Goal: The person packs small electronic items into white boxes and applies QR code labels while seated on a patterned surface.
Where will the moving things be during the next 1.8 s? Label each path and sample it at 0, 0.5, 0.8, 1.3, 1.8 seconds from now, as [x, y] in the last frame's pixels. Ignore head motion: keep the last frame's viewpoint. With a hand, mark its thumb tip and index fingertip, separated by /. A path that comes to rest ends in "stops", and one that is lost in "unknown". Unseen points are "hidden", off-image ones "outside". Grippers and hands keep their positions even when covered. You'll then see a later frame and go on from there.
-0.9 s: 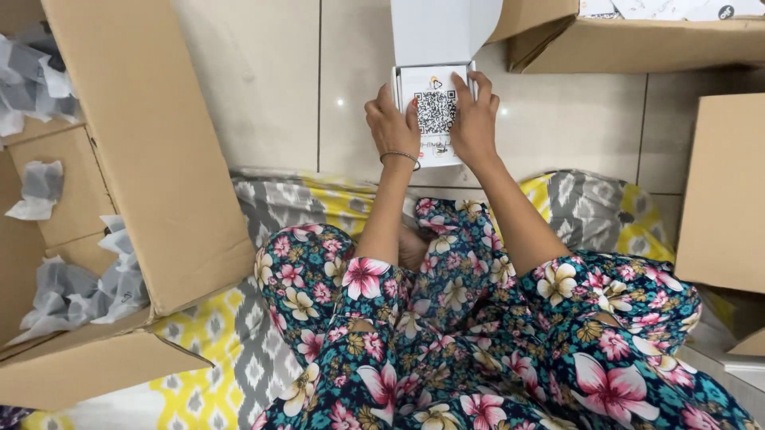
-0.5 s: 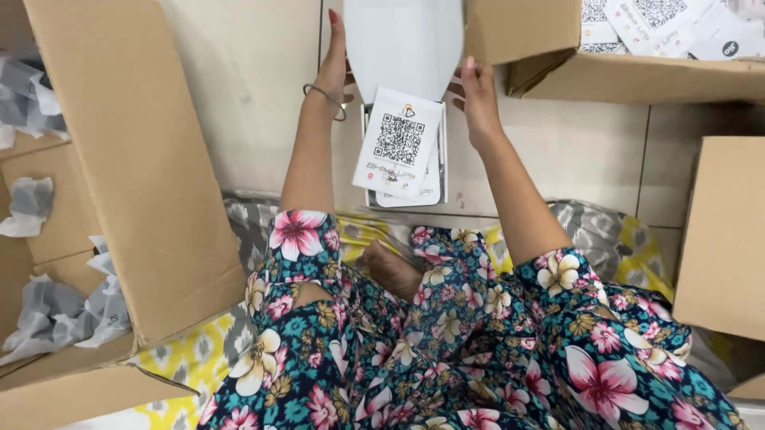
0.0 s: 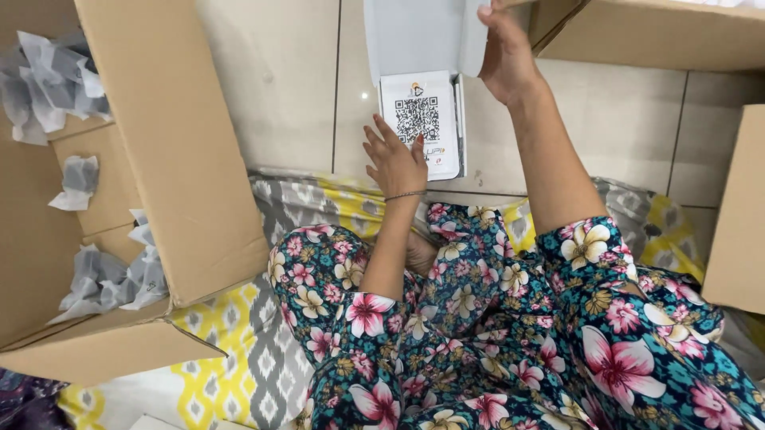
white cardboard box with hinged lid: [421, 90] [418, 103] [426, 122] stops
white QR code card: [418, 123] [418, 146] stops
left hand: [423, 140]/[372, 118] [342, 97]/[329, 83] [338, 96]/[366, 72] [372, 70]/[390, 74] [376, 84]/[380, 82]
right hand: [486, 16]/[463, 0] [481, 97]/[474, 31] [479, 152]/[478, 76] [470, 143]/[471, 73] [471, 145]/[460, 76]

